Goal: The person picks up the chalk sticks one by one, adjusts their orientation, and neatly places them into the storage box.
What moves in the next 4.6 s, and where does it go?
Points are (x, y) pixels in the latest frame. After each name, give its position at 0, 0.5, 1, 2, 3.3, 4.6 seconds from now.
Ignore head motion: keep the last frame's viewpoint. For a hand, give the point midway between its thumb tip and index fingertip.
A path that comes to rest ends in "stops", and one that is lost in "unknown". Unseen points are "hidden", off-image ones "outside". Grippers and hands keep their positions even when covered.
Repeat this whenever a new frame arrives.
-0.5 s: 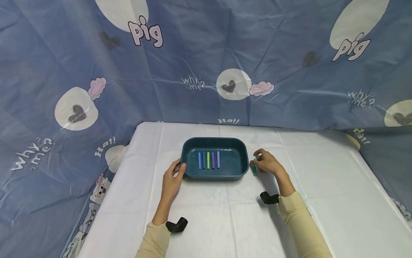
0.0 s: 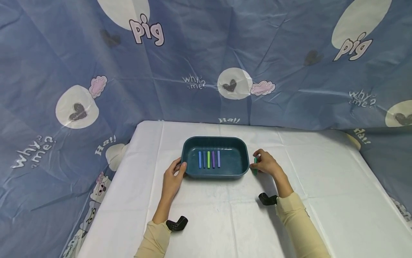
teal green chalk stick: (256, 166) (256, 165) (256, 162) (255, 153) (237, 150) (224, 158)
right hand: (248, 161) (250, 160) (250, 155) (250, 147) (231, 145) (218, 153)

